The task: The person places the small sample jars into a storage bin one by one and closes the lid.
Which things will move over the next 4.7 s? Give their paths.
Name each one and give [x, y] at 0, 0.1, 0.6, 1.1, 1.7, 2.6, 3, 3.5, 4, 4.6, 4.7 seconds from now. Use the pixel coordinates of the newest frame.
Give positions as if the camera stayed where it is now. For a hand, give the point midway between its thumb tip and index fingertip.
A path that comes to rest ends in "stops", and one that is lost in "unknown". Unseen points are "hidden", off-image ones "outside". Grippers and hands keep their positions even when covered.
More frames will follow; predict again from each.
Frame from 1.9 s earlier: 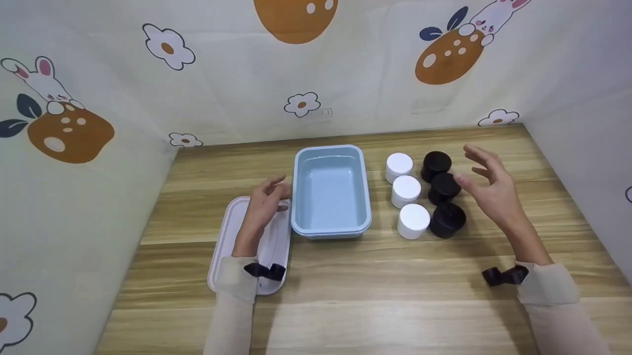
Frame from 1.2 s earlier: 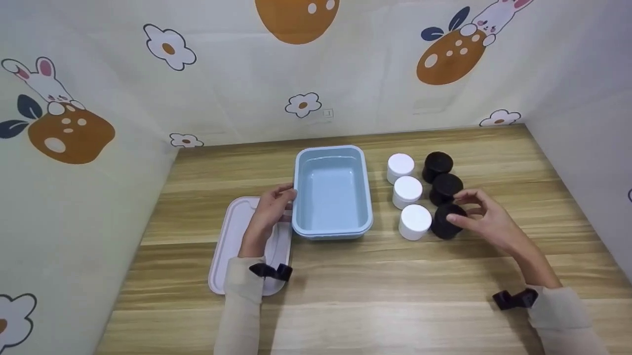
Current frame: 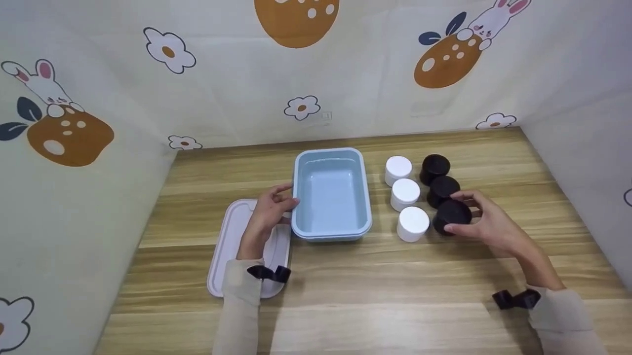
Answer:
black sample jar: [451, 217] [452, 210] [439, 197] [415, 178] [391, 164] [353, 155] [338, 156] [323, 161] [319, 165] [317, 170] [316, 171]
right hand: [445, 213] [446, 208] [431, 193] [408, 175] [384, 162] [348, 152] [334, 154] [317, 160] [313, 163] [313, 169] [313, 170]

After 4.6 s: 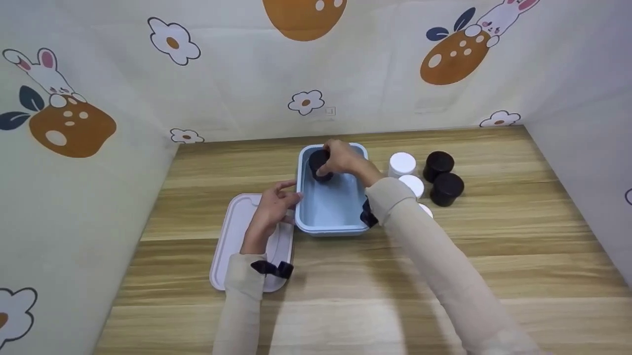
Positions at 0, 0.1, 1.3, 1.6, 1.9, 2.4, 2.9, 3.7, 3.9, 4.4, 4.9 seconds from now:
right hand: [317, 165] [316, 166] [316, 163] [316, 161] [321, 152] [354, 154] [410, 157] [455, 177] [456, 180] [451, 189] [448, 190]

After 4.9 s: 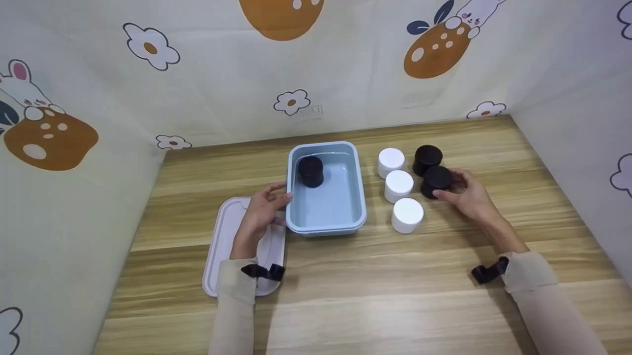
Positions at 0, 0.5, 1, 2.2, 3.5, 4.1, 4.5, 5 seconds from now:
black sample jar: [436, 181] [433, 174] [407, 163] [331, 179] [309, 193] stops
right hand: [438, 183] [433, 175] [403, 164] [328, 181] [310, 195] [309, 195] [313, 191] [329, 175]

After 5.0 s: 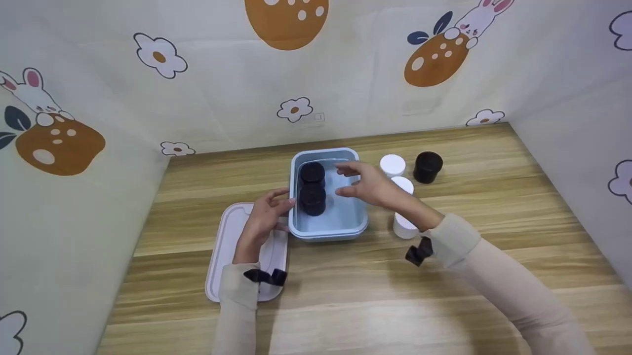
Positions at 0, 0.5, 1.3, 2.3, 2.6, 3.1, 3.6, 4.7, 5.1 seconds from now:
black sample jar: [428, 168] [428, 168] [428, 168] [428, 167] [430, 166] [435, 157] [431, 149] [354, 181] [333, 199]
right hand: [332, 181] [370, 171] [425, 152] [424, 163] [426, 163] [431, 153] [425, 148] [348, 184] [329, 201]

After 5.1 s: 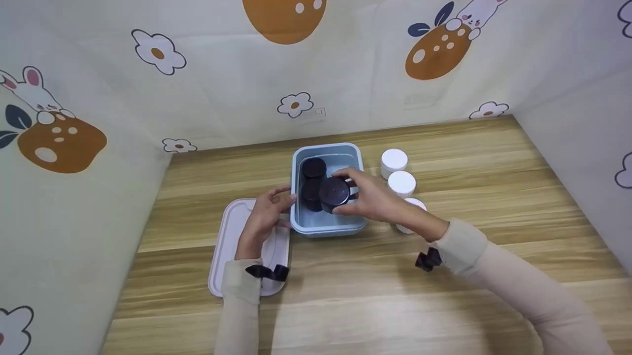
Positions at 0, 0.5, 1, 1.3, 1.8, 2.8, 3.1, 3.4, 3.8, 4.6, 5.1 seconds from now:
black sample jar: [334, 194] [320, 207] [316, 211] stops
white sample jar: [412, 213] [412, 213] [412, 213] [412, 213] [412, 213] [412, 213] [412, 213] [409, 216] [409, 217] [385, 192] [359, 171]
right hand: [330, 197] [317, 211] [315, 215] [316, 216] [327, 206] [399, 202] [404, 210] [404, 213] [404, 215] [381, 191] [353, 171]

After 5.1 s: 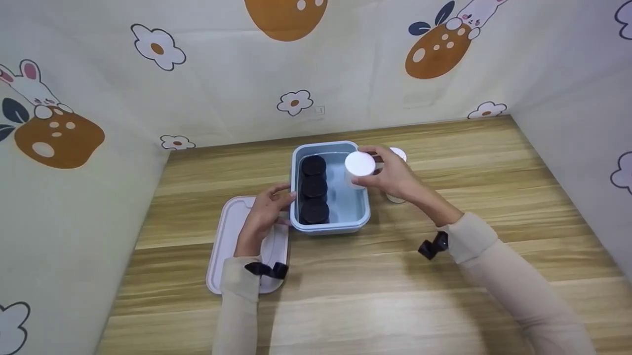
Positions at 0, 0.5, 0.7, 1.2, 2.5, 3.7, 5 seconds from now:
white sample jar: [359, 169] [347, 159] [341, 161] [335, 166] stops
white sample jar: [395, 197] [395, 197] [395, 197] [395, 197] [395, 197] [399, 186] [356, 173]
right hand: [353, 169] [339, 161] [335, 163] [330, 167] [377, 148] [396, 184] [348, 173]

